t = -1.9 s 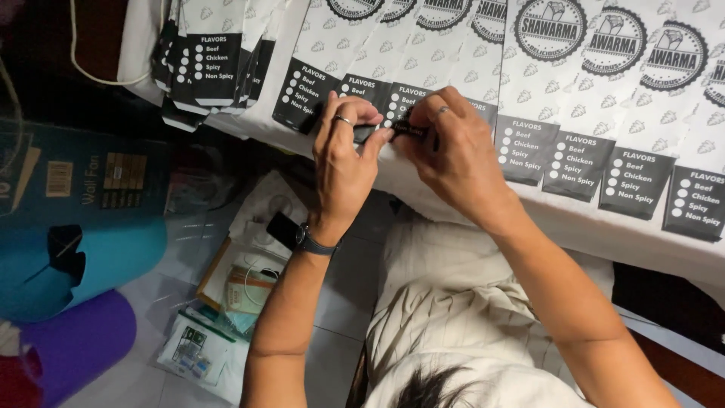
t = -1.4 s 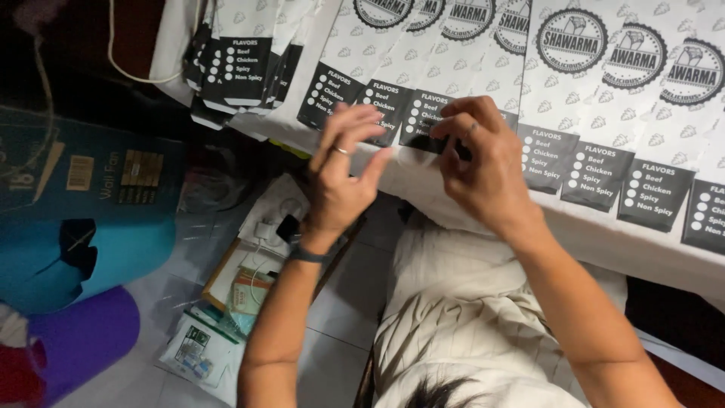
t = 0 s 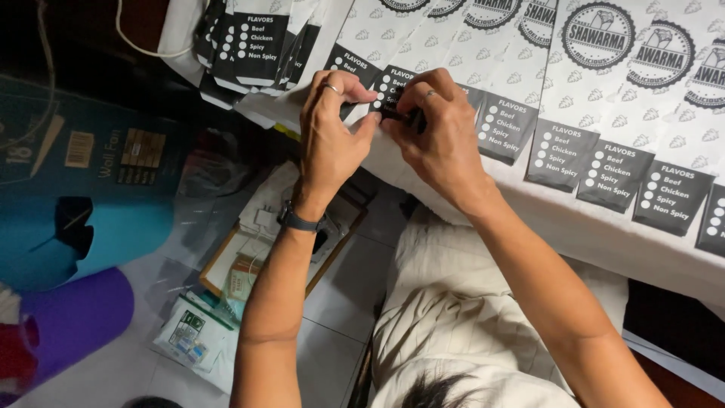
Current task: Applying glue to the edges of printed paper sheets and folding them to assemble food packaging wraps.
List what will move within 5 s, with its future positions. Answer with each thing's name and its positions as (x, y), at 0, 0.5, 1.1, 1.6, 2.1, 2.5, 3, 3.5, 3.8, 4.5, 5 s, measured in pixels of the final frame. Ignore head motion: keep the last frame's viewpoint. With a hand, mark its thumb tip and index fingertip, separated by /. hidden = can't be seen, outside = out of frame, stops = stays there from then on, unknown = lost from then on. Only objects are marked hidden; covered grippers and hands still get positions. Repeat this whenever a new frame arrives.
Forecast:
left hand: (371, 113)/(362, 98) (390, 114)/(363, 86) (307, 113)/(317, 98) (310, 103)/(318, 88) (315, 102)/(319, 94) (317, 95)/(314, 102) (313, 97)/(306, 79) (326, 101)/(306, 74) (317, 92)/(299, 70) (304, 99)/(316, 84) (513, 237)/(505, 231)
right hand: (395, 122)/(406, 113) (410, 126)/(409, 111) (371, 123)/(364, 108) (347, 108)/(349, 121) (344, 108)/(346, 122) (351, 107)/(350, 120) (351, 100)/(345, 98) (363, 108)/(350, 107) (363, 104)/(354, 100) (391, 132)/(383, 111) (573, 273)/(572, 263)

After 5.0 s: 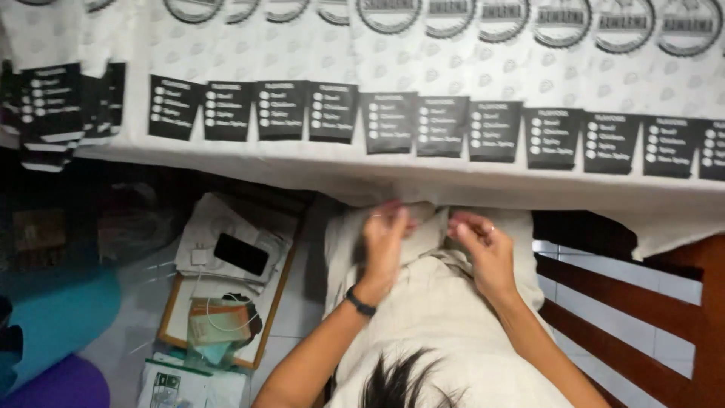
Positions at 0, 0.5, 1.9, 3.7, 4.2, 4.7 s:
left hand: (403, 207)/(397, 203) (443, 177)/(444, 171) (534, 165)/(534, 155) (391, 119)/(475, 124) (444, 132)/(480, 135) (503, 195)/(497, 155)
right hand: (462, 223)/(461, 214) (496, 179)/(494, 170) (541, 167)/(551, 156) unknown

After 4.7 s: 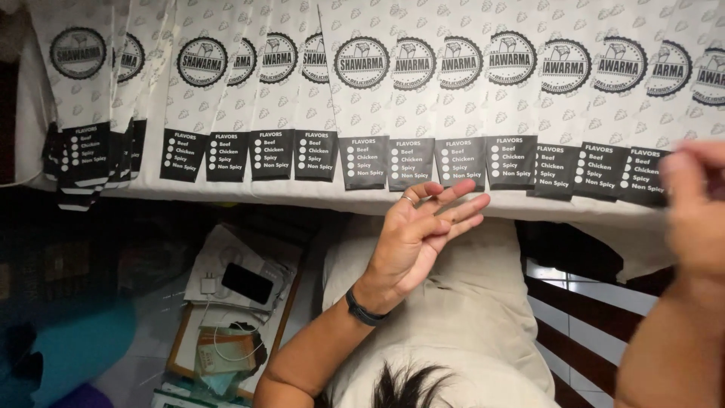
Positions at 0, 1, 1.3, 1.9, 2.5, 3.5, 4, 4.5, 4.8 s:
left hand: (450, 230)/(440, 195) (478, 243)/(466, 207) (476, 243)/(464, 207) (476, 243)/(466, 209) (471, 248)/(461, 215) (469, 252)/(457, 221) (245, 132)/(235, 136) (224, 87)/(169, 88) (300, 85)/(231, 74)
right hand: (675, 156)/(678, 145) (489, 222)/(496, 228) (487, 225)/(495, 228) (487, 226)/(493, 227) (484, 232)/(489, 235) (483, 235)/(485, 243) unknown

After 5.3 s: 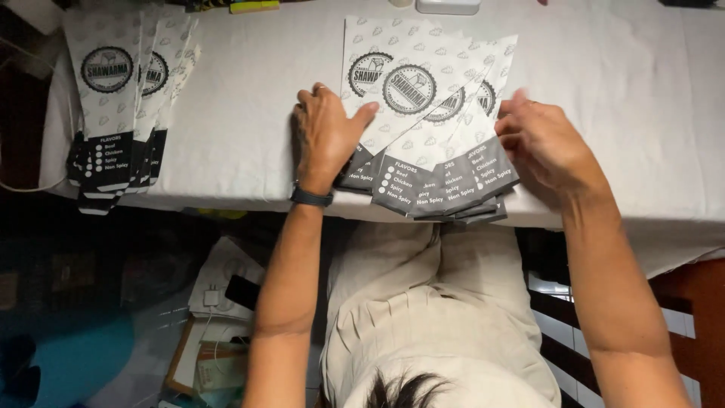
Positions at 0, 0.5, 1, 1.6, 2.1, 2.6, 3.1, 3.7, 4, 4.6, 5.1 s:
bunch of printed shawarma paper wrappers: (428, 119) (445, 118) (450, 114) (433, 126) (429, 129) (436, 129) (441, 118) (404, 112) (405, 117) (469, 142) (483, 140)
left hand: (376, 107)/(329, 95) (398, 110)/(360, 114) (408, 147)/(379, 133) (411, 159)/(382, 143) (398, 166)/(377, 143) (419, 155)/(386, 131) (429, 148)/(404, 123) (400, 122)/(395, 132) (395, 124)/(389, 95) (386, 155)/(331, 93) (422, 145)/(381, 83)
right hand: (516, 90)/(497, 111) (493, 95)/(508, 90) (518, 58)/(526, 62) (502, 117)/(503, 112) (475, 158)/(474, 127) (483, 119)/(510, 134) (448, 134)/(455, 98) (483, 126)/(497, 103) (526, 194)/(568, 88) (544, 158)/(583, 124) (602, 163)/(667, 100)

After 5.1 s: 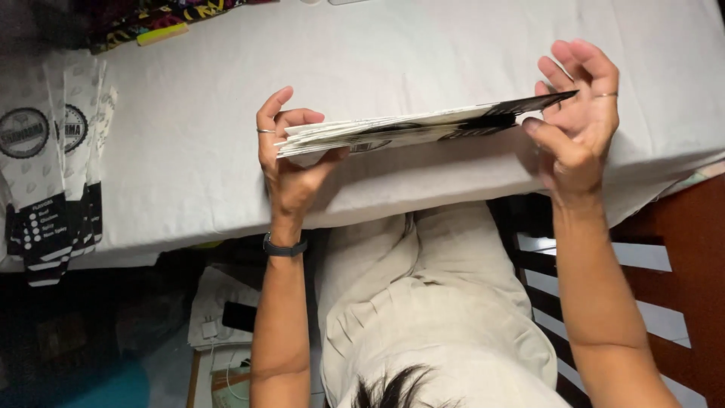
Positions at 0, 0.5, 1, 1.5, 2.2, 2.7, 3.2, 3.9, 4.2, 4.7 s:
bunch of printed shawarma paper wrappers: (413, 127) (411, 101) (417, 119) (422, 120) (416, 114) (415, 113) (413, 117) (415, 129) (414, 130) (411, 123)
left hand: (349, 147)/(289, 94) (360, 141)/(301, 90) (364, 138)/(308, 88) (369, 145)/(313, 88) (370, 147)/(315, 86) (369, 148)/(313, 87) (365, 144)/(316, 87) (369, 140)/(321, 89) (367, 142)/(316, 87) (366, 142)/(314, 85)
right hand: (532, 129)/(578, 52) (536, 87)/(552, 81) (574, 79)/(568, 58) (551, 65)/(556, 68) (576, 52)/(567, 60) (548, 66)/(551, 68) (540, 93)/(543, 82) (526, 79)/(527, 74) (531, 96)/(530, 86) (519, 89)/(520, 77)

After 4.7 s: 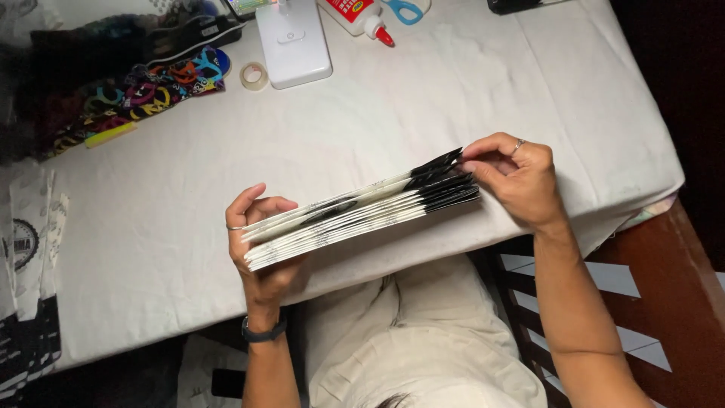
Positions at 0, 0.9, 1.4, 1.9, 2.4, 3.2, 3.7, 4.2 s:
right hand: (462, 165)/(460, 155) (478, 159)/(478, 157) (477, 179)/(484, 152) (484, 170)/(488, 156) (493, 161)/(490, 156) (475, 169)/(482, 157) (481, 160)/(479, 155) (478, 179)/(477, 165)

